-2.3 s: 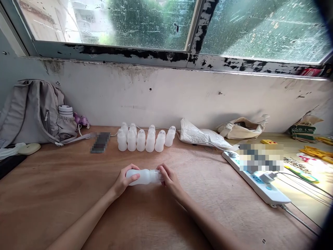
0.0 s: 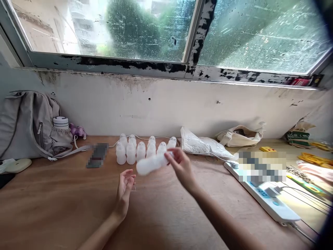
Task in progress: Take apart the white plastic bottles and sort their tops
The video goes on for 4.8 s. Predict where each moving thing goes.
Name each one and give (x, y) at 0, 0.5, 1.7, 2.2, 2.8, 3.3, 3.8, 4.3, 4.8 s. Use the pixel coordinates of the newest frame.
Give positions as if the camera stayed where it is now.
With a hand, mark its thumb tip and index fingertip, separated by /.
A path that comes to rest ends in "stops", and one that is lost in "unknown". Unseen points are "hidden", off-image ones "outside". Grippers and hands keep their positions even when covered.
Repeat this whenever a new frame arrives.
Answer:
white plastic baby bottle: (152, 164) (162, 139) (162, 142) stops
white plastic baby bottle: (123, 140) (123, 140) (121, 136) (143, 141) stops
white plastic baby bottle: (121, 154) (121, 154) (121, 154) (121, 154) (121, 154) (121, 154) (121, 153) (145, 184) (152, 201)
clear bottle cap: hidden hidden hidden hidden hidden hidden (120, 145) (155, 176) (167, 189)
white screw ring: hidden hidden hidden hidden hidden hidden hidden (151, 177) (161, 192)
left hand: (132, 177)/(132, 172) (135, 181)/(134, 179) (125, 127)/(122, 126) (146, 135)/(145, 133) unknown
right hand: (167, 153)/(168, 151) (162, 132)/(162, 128) (169, 134)/(166, 132) (170, 134)/(167, 133) (172, 141)/(168, 140) (173, 155)/(169, 154) (172, 174)/(168, 173) (172, 174)/(166, 172) (172, 176)/(162, 178)

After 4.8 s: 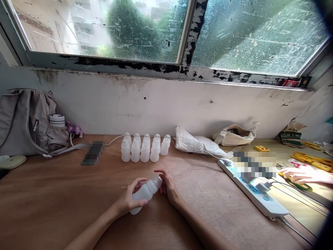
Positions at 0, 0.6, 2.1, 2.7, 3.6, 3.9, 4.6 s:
white plastic baby bottle: (144, 195) (146, 199) (148, 196) (137, 188) (140, 201) (140, 204) (137, 214)
clear bottle cap: (157, 182) (159, 187) (163, 185) (171, 178) (183, 170) stops
white screw ring: (152, 186) (155, 190) (158, 188) (145, 175) (150, 181) (151, 182) (150, 195)
clear silicone nipple: hidden hidden hidden (149, 170) (154, 178) (155, 179) (154, 192)
left hand: (147, 203)/(148, 183) (150, 207)/(154, 193) (152, 202)/(156, 185) (139, 186)/(146, 181) (144, 194)/(148, 198) (142, 196)/(151, 204) (138, 195)/(149, 218)
right hand: (164, 171)/(154, 173) (158, 176)/(162, 184) (164, 171)/(166, 181) (179, 163)/(183, 166) (144, 175)/(151, 182) (144, 178)/(151, 186) (142, 197)/(147, 193)

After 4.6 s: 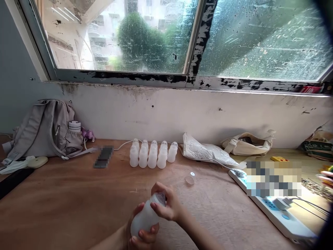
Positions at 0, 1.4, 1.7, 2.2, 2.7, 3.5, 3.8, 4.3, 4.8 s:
white plastic baby bottle: (145, 219) (138, 201) (140, 195) (122, 161) (123, 158) stops
white screw ring: (158, 201) (153, 189) (155, 178) (161, 177) (160, 182) (145, 196) (145, 198) (135, 187) (123, 177)
clear silicone nipple: (162, 198) (157, 184) (160, 176) (165, 175) (163, 179) (148, 194) (148, 195) (154, 183) (154, 179)
left hand: (146, 201)/(156, 225) (138, 185)/(149, 206) (139, 186)/(150, 193) (126, 166)/(122, 159) (126, 162)/(120, 153) (145, 201)/(150, 189) (145, 203)/(151, 192) (137, 189)/(138, 186) (123, 179)/(122, 177)
right hand: (150, 202)/(155, 199) (159, 182)/(157, 184) (162, 176)/(161, 177) (164, 174)/(163, 174) (162, 177)/(160, 178) (148, 195)/(147, 192) (150, 195)/(148, 193) (154, 187)/(153, 182) (155, 182)/(152, 178)

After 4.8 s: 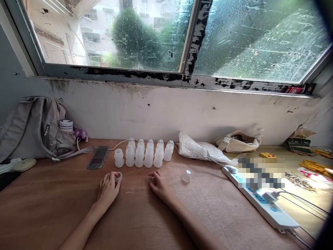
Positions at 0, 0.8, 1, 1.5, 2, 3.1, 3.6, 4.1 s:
white plastic baby bottle: (130, 156) (130, 156) (130, 157) (138, 173) (146, 177) (143, 191) (143, 195) (144, 195)
clear bottle cap: hidden hidden hidden (140, 163) (154, 168) (178, 158) (178, 174) (179, 175)
white screw ring: hidden hidden hidden hidden (151, 172) (148, 188) (148, 191) (149, 192)
left hand: (119, 179)/(118, 177) (132, 155)/(130, 144) (131, 154)/(131, 146) (140, 173)/(140, 159) (151, 185)/(145, 169) (144, 202)/(141, 195) (146, 206)/(142, 197) (145, 207)/(142, 197)
right hand: (152, 181)/(149, 177) (149, 180)/(149, 174) (150, 178)/(150, 172) (151, 171)/(149, 166) (154, 168)/(152, 165) (181, 155)/(182, 159) (175, 173)/(178, 170) (176, 174)/(178, 171)

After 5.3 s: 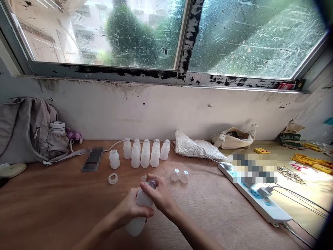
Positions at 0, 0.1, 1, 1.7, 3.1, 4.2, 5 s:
white plastic baby bottle: (140, 212) (139, 215) (141, 189) (139, 192) (136, 192) (125, 158) (124, 158)
white screw ring: (150, 187) (151, 188) (147, 182) (144, 184) (157, 169) (162, 169) (151, 173)
clear silicone nipple: (152, 183) (153, 185) (150, 179) (148, 181) (162, 167) (167, 168) (155, 170)
left hand: (153, 213)/(152, 205) (152, 218)/(153, 208) (140, 196)/(140, 186) (143, 201)/(140, 191) (143, 188)/(143, 184) (126, 155)/(125, 155) (140, 174)/(139, 160)
right hand: (140, 183)/(151, 190) (140, 185)/(151, 193) (147, 176)/(150, 180) (145, 186)/(143, 181) (158, 172)/(156, 165) (159, 170)/(157, 164) (151, 170)/(153, 169)

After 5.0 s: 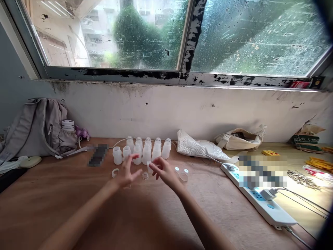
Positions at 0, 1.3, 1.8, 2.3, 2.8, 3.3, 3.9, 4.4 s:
white plastic baby bottle: (137, 153) (137, 153) (137, 153) (137, 153) (137, 156) (139, 161) (150, 168) (152, 175)
white screw ring: (150, 167) (129, 172) (125, 173) (123, 173) hidden hidden (120, 170) (120, 170)
clear silicone nipple: (154, 165) (152, 174) (150, 174) stops
left hand: (141, 168)/(140, 156) (132, 173)/(131, 169) (127, 175)/(126, 170) (127, 172)/(127, 165) (139, 151)/(139, 144) (144, 159)/(141, 147) (150, 175)/(149, 167) (145, 182)/(147, 179)
right hand: (151, 165)/(153, 165) (155, 175)/(154, 172) (152, 177)/(151, 174) (150, 177)/(149, 173) (151, 173)/(151, 168) (154, 161)/(151, 159) (156, 158)/(155, 160) (158, 161)/(163, 173)

